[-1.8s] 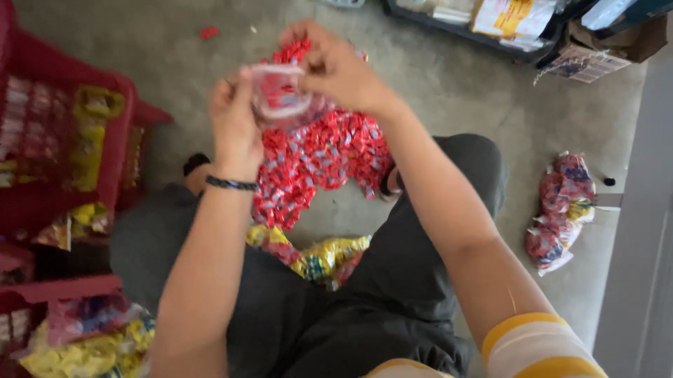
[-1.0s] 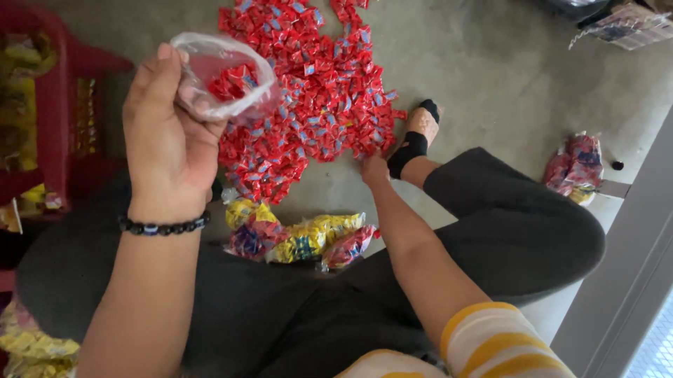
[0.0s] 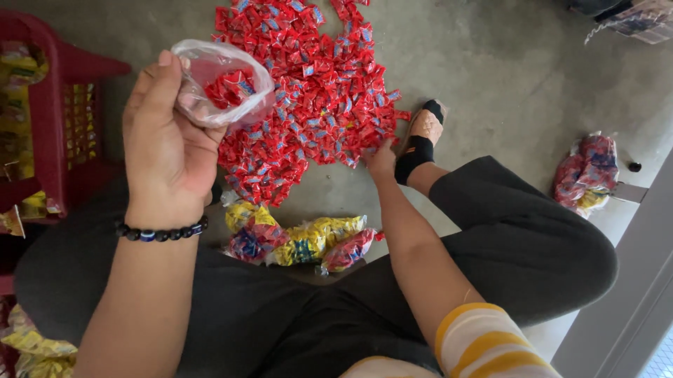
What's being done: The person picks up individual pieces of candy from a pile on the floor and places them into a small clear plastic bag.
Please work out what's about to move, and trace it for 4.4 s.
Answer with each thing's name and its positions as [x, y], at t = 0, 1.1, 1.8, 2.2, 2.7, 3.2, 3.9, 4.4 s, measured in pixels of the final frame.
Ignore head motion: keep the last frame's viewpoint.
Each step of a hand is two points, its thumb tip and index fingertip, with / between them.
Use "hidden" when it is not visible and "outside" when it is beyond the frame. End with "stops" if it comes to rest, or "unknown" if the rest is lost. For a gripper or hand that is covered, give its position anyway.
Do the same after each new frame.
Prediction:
small clear plastic bag: [224, 84] [221, 90] [227, 94] [231, 98] [223, 93] [233, 98] [261, 104] [276, 137]
handful of red wrapped candies: hidden hidden [370, 152] [368, 139] [373, 152] [370, 134] [323, 71] hidden
left hand: [164, 59]/[170, 76] [163, 66]/[172, 77] [170, 69]/[178, 80] [177, 77]/[183, 87] [167, 70]/[172, 87] [179, 76]/[184, 91] [215, 71]/[220, 74] [245, 91]/[253, 95]
right hand: [363, 151]/[385, 139] [367, 144]/[374, 145] [378, 135]/[380, 133] [362, 135]/[370, 131] [375, 137]/[376, 134] [361, 135]/[366, 129] [299, 92]/[293, 62] [266, 136]/[254, 87]

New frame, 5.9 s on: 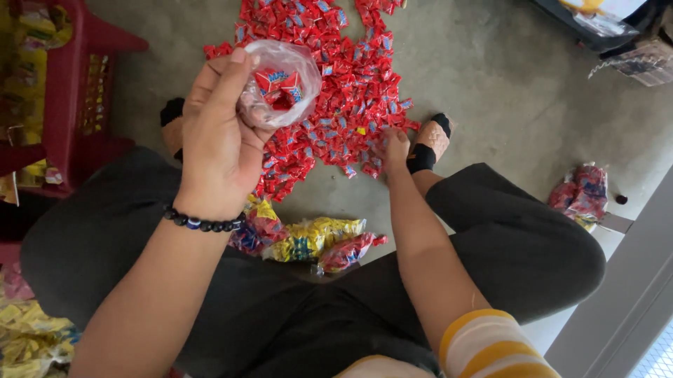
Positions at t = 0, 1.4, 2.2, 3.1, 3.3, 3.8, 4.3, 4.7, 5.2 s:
small clear plastic bag: [279, 85] [268, 86] [267, 83] [266, 82] [266, 76] [318, 86] [320, 113] [314, 100] [336, 104]
handful of red wrapped candies: hidden hidden hidden [338, 144] [353, 100] [343, 49] [326, 119] hidden hidden
left hand: [236, 59]/[242, 64] [224, 64]/[228, 70] [222, 61]/[227, 67] [224, 61]/[230, 65] [223, 49]/[229, 56] [290, 49]/[295, 54] [305, 57]/[309, 61] [287, 64]/[291, 57] [294, 92]/[289, 71]
right hand: [386, 131]/[385, 130] [331, 144]/[343, 136] [337, 151]/[353, 138] [335, 139]/[341, 133] [358, 75]/[346, 87] [329, 88]/[317, 30] [325, 137]/[310, 89] [334, 86]/[339, 42] [389, 47]/[382, 28]

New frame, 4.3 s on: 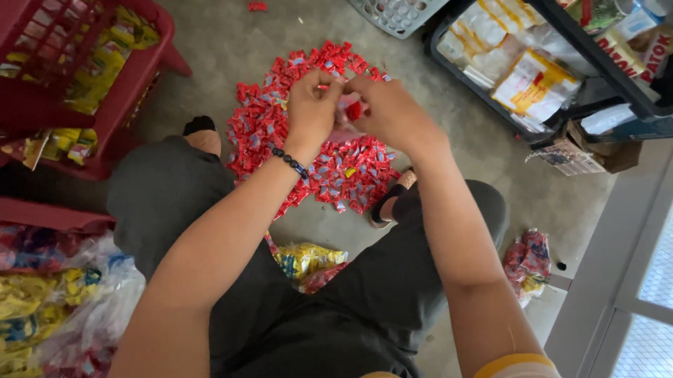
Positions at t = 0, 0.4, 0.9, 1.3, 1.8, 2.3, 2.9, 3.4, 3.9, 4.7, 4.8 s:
small clear plastic bag: [346, 113] [347, 98] [367, 94] [358, 90] [365, 90] [357, 93] [369, 79] [356, 98] [345, 81] [343, 53] [370, 66]
left hand: [340, 81]/[341, 85] [337, 73]/[339, 70] [346, 79]/[348, 64] [337, 63]/[348, 46] [353, 51]/[363, 48] [354, 54]/[344, 23] [391, 116]/[384, 95] [377, 118]/[375, 100] [297, 31]/[326, 29] [323, 47]/[329, 34] [348, 75]/[348, 45]
right hand: [352, 122]/[348, 89] [363, 90]/[370, 66] [400, 68]/[397, 57] [395, 73]/[395, 64] [411, 91]/[410, 48] [358, 83]/[358, 63] [371, 90]/[370, 76] [354, 111]/[351, 92] [461, 19]/[453, 23] [346, 85]/[377, 21] [336, 91]/[353, 45]

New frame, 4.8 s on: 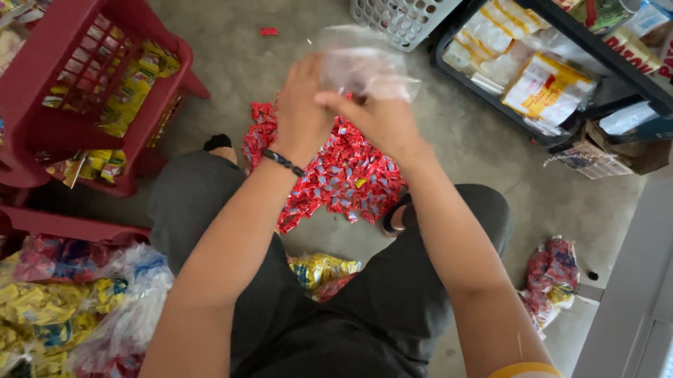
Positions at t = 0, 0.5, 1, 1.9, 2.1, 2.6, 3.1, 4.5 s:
small clear plastic bag: [355, 76] [324, 88] [344, 90] [383, 164] [308, 132] [334, 112] [347, 93] [344, 114]
left hand: [336, 85]/[334, 58] [323, 54]/[329, 56] [334, 100]/[333, 85] [331, 99]/[334, 97] [337, 97]/[341, 93] [336, 67]/[340, 64] [346, 75]/[342, 69] [353, 82]/[352, 78]
right hand: [323, 99]/[336, 57] [319, 153]/[307, 139] [348, 106]/[354, 93] [333, 125]/[327, 128] [362, 99]/[359, 84] [354, 72]/[353, 65] [357, 74]/[379, 64] [364, 70]/[375, 64]

